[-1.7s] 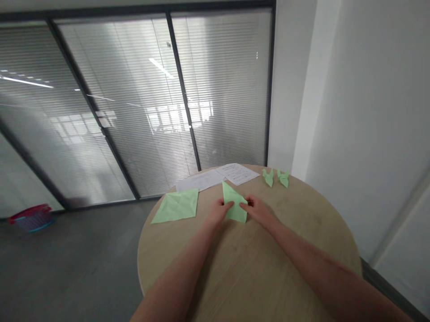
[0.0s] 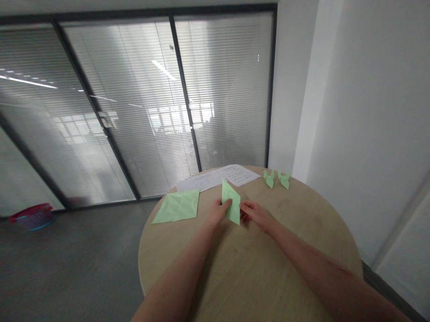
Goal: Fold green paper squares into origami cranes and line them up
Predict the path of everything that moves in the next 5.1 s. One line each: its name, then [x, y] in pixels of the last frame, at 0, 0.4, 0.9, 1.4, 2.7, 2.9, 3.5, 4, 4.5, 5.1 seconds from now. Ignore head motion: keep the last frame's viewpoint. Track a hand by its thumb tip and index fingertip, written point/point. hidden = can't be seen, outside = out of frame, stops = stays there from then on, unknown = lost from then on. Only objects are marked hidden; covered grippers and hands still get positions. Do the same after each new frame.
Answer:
green folded origami paper: [232, 201] [235, 206] [238, 206] [241, 207] [238, 205] [238, 205] [245, 199] [244, 199] [244, 200] [237, 207]
left hand: [233, 200]/[232, 204] [236, 202]/[236, 207] [230, 198]/[231, 198] [230, 211]/[236, 204] [238, 205]/[236, 198] [238, 205]/[235, 206] [242, 206]/[240, 216] [244, 217]/[239, 224] [244, 216]/[243, 219] [238, 205]/[235, 210]
right hand: [238, 205]/[238, 211] [239, 204]/[240, 208] [242, 202]/[241, 204] [244, 200]/[242, 204] [238, 206]/[237, 208] [238, 208]/[237, 210] [244, 201]/[243, 203] [244, 201]/[243, 203] [243, 202]/[243, 204] [237, 208]/[237, 212]

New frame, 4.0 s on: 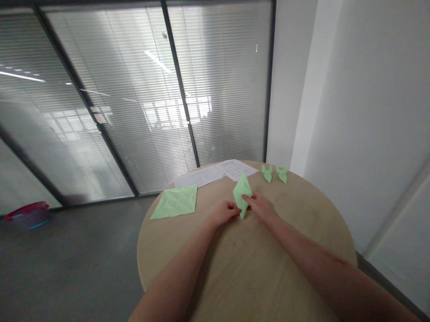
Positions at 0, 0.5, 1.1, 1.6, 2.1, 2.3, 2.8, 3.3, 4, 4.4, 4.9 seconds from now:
green folded origami paper: [243, 194] [242, 195] [235, 202] [229, 196] [230, 195] [231, 194] [230, 195] [229, 195] [224, 193] [222, 192] [232, 199]
left hand: [242, 212]/[237, 218] [243, 211]/[241, 214] [236, 201]/[234, 205] [230, 193]/[227, 201] [231, 193]/[230, 198] [231, 192]/[230, 197] [232, 193]/[230, 200] [232, 194]/[229, 203] [226, 192]/[225, 199] [225, 191]/[223, 200] [235, 198]/[232, 202]
right hand: [242, 196]/[242, 198] [242, 197]/[241, 199] [235, 203]/[235, 207] [238, 198]/[235, 203] [240, 195]/[234, 199] [239, 195]/[235, 200] [239, 197]/[235, 201] [237, 198]/[236, 204] [234, 203]/[235, 206] [232, 208]/[236, 211] [235, 205]/[233, 197]

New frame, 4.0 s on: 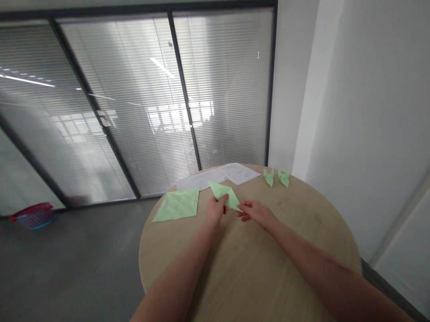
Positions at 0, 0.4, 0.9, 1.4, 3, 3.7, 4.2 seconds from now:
green folded origami paper: [226, 196] [224, 195] [234, 202] [236, 201] [238, 206] [238, 200] [238, 200]
left hand: [228, 194]/[226, 202] [227, 194]/[224, 203] [237, 201]/[233, 205] [234, 201]/[232, 194] [237, 207]/[236, 200] [237, 199]/[233, 206] [234, 196]/[232, 205]
right hand: [236, 206]/[237, 209] [234, 211]/[237, 214] [236, 208]/[235, 200] [239, 203]/[239, 201] [243, 199]/[240, 207] [242, 198]/[241, 202] [241, 199]/[238, 203]

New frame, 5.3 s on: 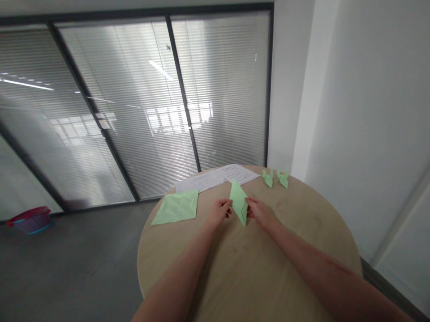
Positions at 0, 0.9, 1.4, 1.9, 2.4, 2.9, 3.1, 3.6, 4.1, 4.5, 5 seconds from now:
left hand: [234, 199]/[233, 207] [231, 198]/[229, 205] [231, 198]/[231, 206] [232, 199]/[231, 206] [232, 199]/[230, 207] [232, 199]/[230, 207] [230, 200]/[230, 207] [230, 201]/[230, 208] [231, 201]/[226, 199] [230, 203]/[226, 203] [230, 201]/[228, 199]

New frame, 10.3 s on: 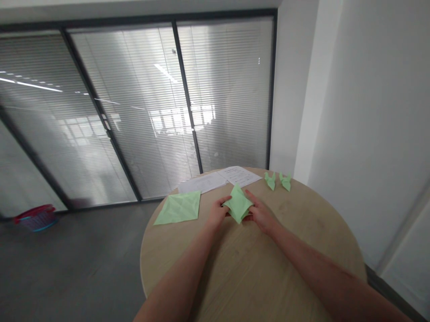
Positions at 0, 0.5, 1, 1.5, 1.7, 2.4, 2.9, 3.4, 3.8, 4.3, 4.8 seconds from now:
green folded origami paper: [238, 204] [239, 206] [244, 208] [237, 206] [238, 209] [239, 219] [246, 227] [245, 228] [249, 230] [254, 230] [254, 230]
left hand: [229, 210]/[232, 197] [234, 199]/[235, 201] [238, 201]/[240, 200] [235, 200]/[230, 193] [237, 202]/[236, 198] [236, 201]/[236, 208] [233, 201]/[237, 201] [234, 202]/[235, 202] [237, 206]/[236, 205] [235, 210]/[235, 207] [235, 208]/[234, 207]
right hand: [245, 208]/[243, 191] [243, 202]/[240, 201] [245, 201]/[242, 201] [246, 199]/[241, 196] [242, 204]/[238, 201] [238, 211]/[236, 215] [238, 216]/[236, 220] [238, 211]/[235, 217] [236, 215]/[235, 219] stops

